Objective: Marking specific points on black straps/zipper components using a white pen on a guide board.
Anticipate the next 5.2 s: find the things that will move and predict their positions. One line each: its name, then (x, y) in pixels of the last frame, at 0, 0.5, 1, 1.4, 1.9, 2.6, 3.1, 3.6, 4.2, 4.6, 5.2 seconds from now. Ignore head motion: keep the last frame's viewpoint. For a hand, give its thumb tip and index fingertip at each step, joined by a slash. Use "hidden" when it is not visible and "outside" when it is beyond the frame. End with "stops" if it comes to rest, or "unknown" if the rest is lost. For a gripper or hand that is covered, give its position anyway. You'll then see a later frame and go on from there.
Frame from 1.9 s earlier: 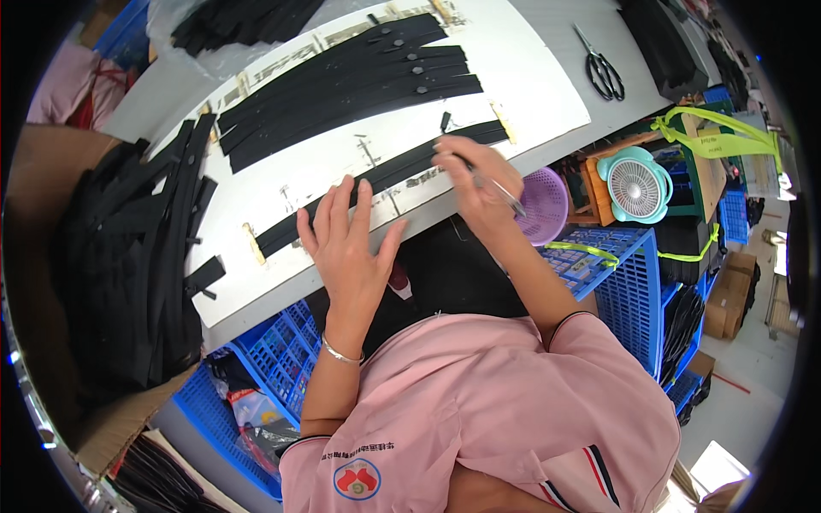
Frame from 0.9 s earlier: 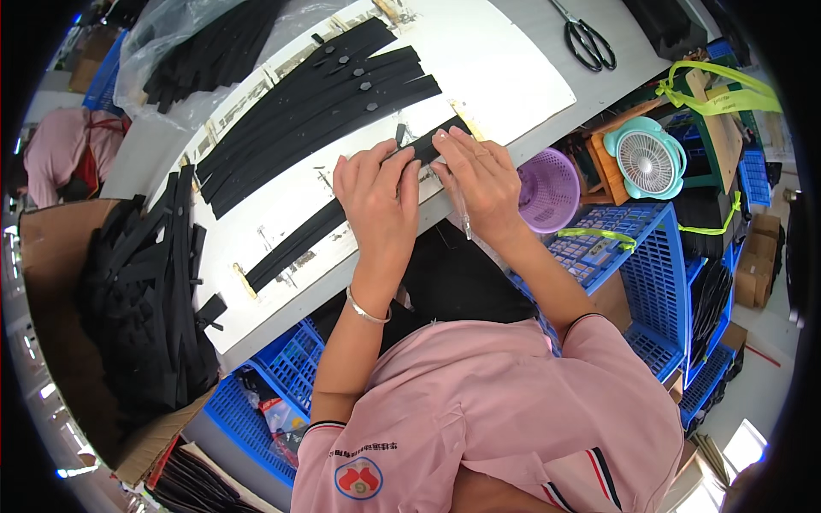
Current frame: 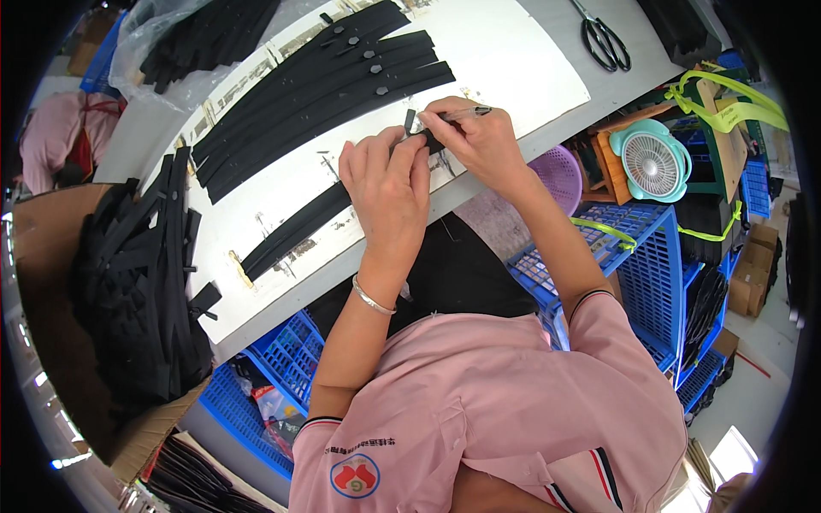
clear marking pen: (458, 114) (452, 114) (510, 101) (499, 96) (510, 99) (505, 176) (512, 165) (307, 195) (309, 202) (307, 208) (388, 142)
black zipper strip: (350, 191) (345, 193) (335, 152) (309, 111) stops
black zipper strip: hidden hidden hidden hidden (263, 176) (347, 188) (342, 194) (342, 197) (335, 201) stops
left hand: (422, 153)/(418, 143) (420, 152)/(415, 142) (411, 164)/(387, 124) (258, 151)/(241, 131) (252, 197)/(247, 195) (321, 235)/(310, 213) (318, 268)/(275, 250) (319, 265)/(277, 248) (320, 265)/(276, 250) (320, 266)/(278, 249) (343, 241)/(315, 219)
right hand: (423, 120)/(436, 126) (426, 129)/(433, 134) (468, 107)/(458, 115) (461, 101)/(452, 111) (458, 97)/(447, 96) (479, 149)/(474, 116) (480, 132)/(472, 104) (280, 218)/(283, 214) (281, 224)/(287, 220) (289, 234)/(298, 231) (352, 155)/(353, 162)

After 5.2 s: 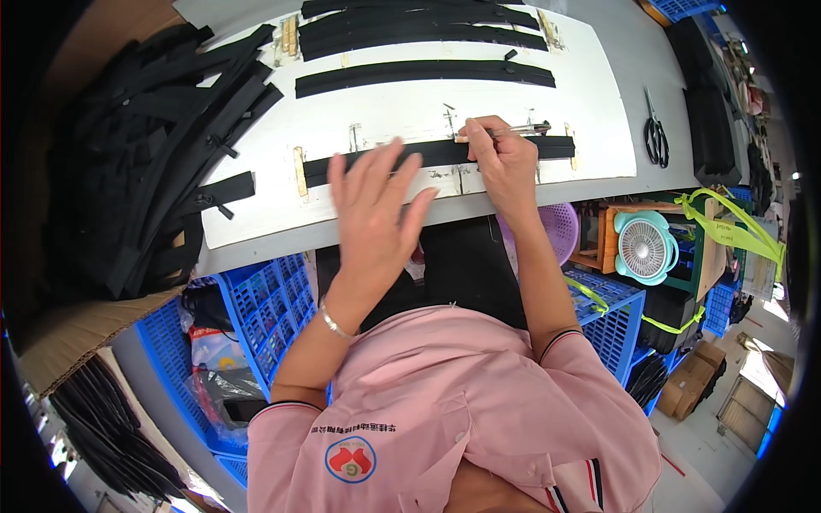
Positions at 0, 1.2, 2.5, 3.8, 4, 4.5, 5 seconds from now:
clear marking pen: (505, 131) (575, 200) (588, 165) (557, 143) (551, 142) (592, 151) (587, 143)
black zipper strip: (439, 154) (460, 147) (456, 151) (439, 153) (432, 153) (438, 130) (424, 66)
left hand: (425, 193)/(414, 159) (437, 160)/(435, 149) (516, 157)/(519, 148) (517, 157)/(518, 145) (516, 156)/(517, 142) (489, 178)/(484, 137) (290, 109)/(279, 84)
right hand: (471, 124)/(461, 131) (549, 156)/(560, 143) (554, 142)/(555, 135) (531, 139)/(528, 145) (528, 137)/(527, 145) (562, 138)/(552, 141) (558, 131)/(549, 134)

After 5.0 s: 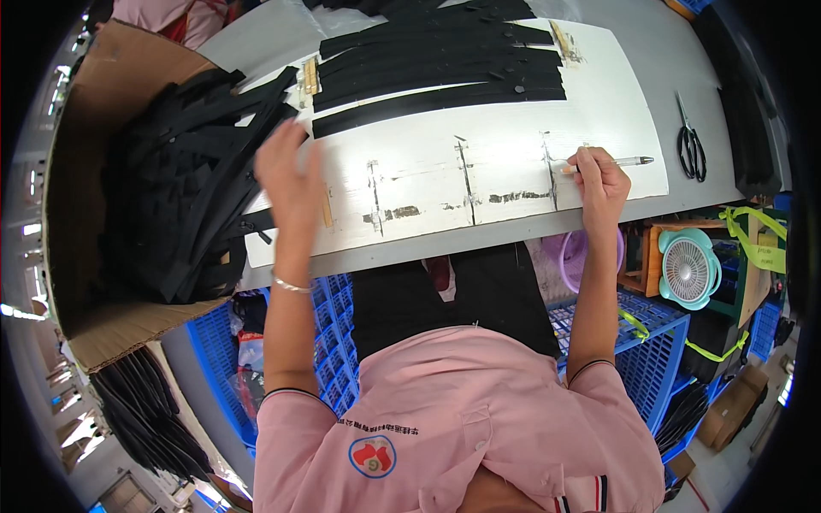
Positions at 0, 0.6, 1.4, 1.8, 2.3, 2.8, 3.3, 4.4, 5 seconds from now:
clear marking pen: (609, 163) (577, 233) (596, 226) (570, 211) (425, 167) (422, 173) (479, 173) (510, 164) (607, 160)
black zipper strip: hidden (390, 195) (462, 179) (472, 175) (482, 175) (477, 173) (470, 176) (464, 179) (452, 183)
left hand: (319, 146)/(307, 124) (459, 176)/(461, 164) (396, 235)/(379, 200) (396, 237)/(374, 200) (401, 236)/(377, 199) (403, 235)/(377, 201) (399, 237)/(377, 200) (467, 234)/(453, 195) (461, 233)/(450, 196)
right hand: (578, 152)/(570, 156) (548, 182)/(558, 157) (585, 188)/(585, 172) (528, 182)/(524, 166) (389, 179)/(392, 176) (389, 189)/(393, 187) (432, 181)/(429, 187) (477, 171)/(476, 176) (571, 152)/(561, 155)

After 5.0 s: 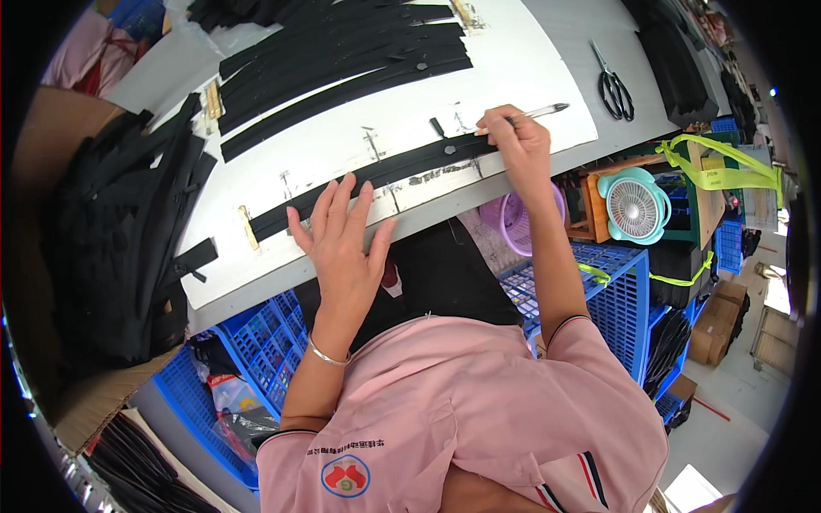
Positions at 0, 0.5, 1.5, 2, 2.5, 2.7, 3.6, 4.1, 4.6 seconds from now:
clear marking pen: (526, 117) (499, 124) (506, 130) (542, 127) (532, 121) (531, 122) (521, 126) (539, 130) (481, 206)
black zipper strip: (372, 177) (368, 176) (367, 173) (352, 95) stops
black zipper strip: hidden hidden hidden hidden (158, 205) (159, 212) (299, 157) (324, 164) (366, 177)
left hand: (389, 224)/(369, 190) (457, 156)/(457, 144) (456, 171)/(458, 141) (407, 114)/(395, 83) (193, 201)/(177, 192) (184, 195)/(175, 194) (330, 114)/(317, 111) (371, 162)/(356, 136) (413, 182)/(405, 152)
right hand: (486, 117)/(477, 123) (471, 123)/(467, 126) (478, 138)/(476, 144) (505, 121)/(495, 125) (496, 117)/(487, 123) (495, 118)/(486, 123) (484, 120)/(476, 121) (495, 114)/(487, 109) (466, 176)/(477, 146)

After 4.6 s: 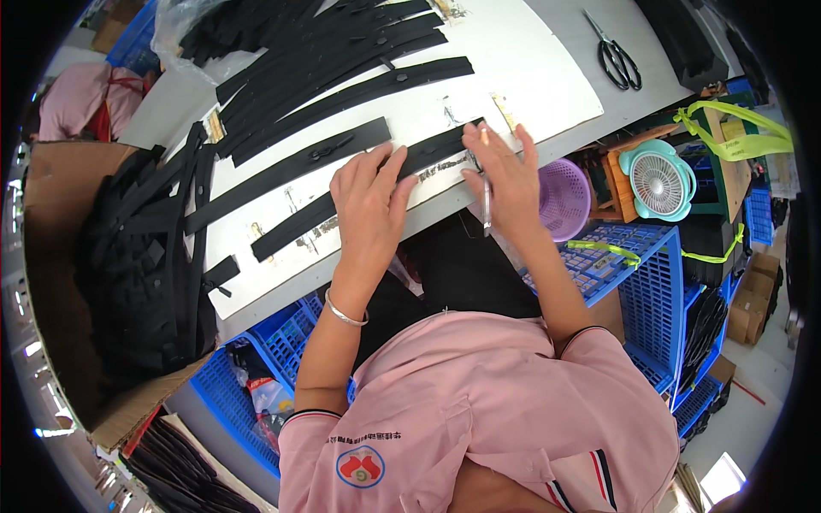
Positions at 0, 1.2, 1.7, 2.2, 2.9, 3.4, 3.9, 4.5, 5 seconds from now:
clear marking pen: (485, 199) (348, 174) (335, 181) (333, 188) (421, 135) (423, 140) (458, 137) (499, 109) (500, 114)
left hand: (413, 182)/(401, 153) (345, 244)/(306, 218) (348, 242)/(304, 217) (348, 242)/(306, 219) (371, 238)/(324, 204) unknown
right hand: (468, 169)/(472, 138) (312, 194)/(310, 191) (305, 199)/(309, 191) (310, 210)/(317, 207) (382, 144)/(389, 151) (384, 150)/(390, 154) (414, 149)/(413, 159) (464, 110)/(460, 115) (463, 113)/(462, 120)

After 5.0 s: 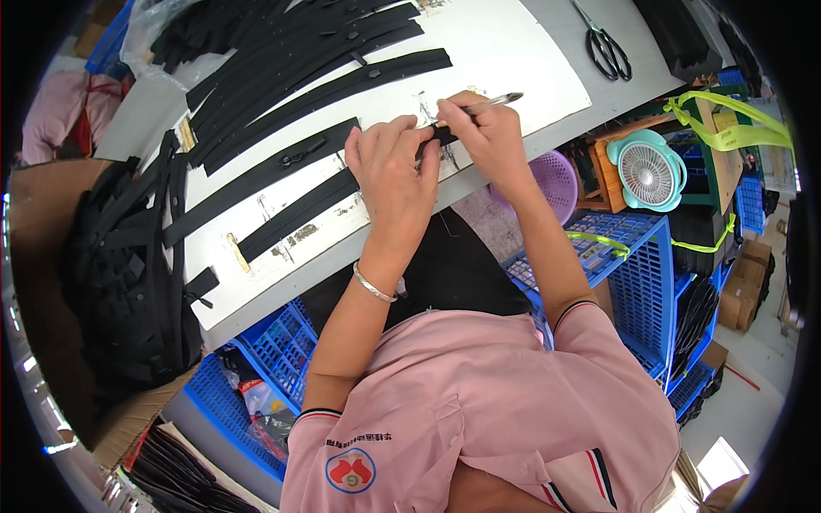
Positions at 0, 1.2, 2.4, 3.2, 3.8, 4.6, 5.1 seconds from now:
clear marking pen: (480, 108) (447, 109) (514, 163) (304, 175) (305, 181) (391, 126) (389, 132)
black zipper strip: (349, 182) (332, 113) stops
black zipper strip: (257, 176) (289, 176) (353, 170) (348, 174) (352, 172) (347, 177) (346, 177)
left hand: (433, 146)/(427, 136) (337, 164)/(333, 161) (323, 249)/(283, 224) (322, 251)/(277, 227) (322, 249)/(276, 226) (357, 244)/(306, 207) (378, 222)/(345, 189)
right hand: (440, 108)/(439, 116) (411, 90)/(423, 71) (486, 138)/(480, 108) (276, 204)/(281, 196) (284, 211)/(292, 208) (353, 144)/(355, 149) (354, 149)/(357, 154)

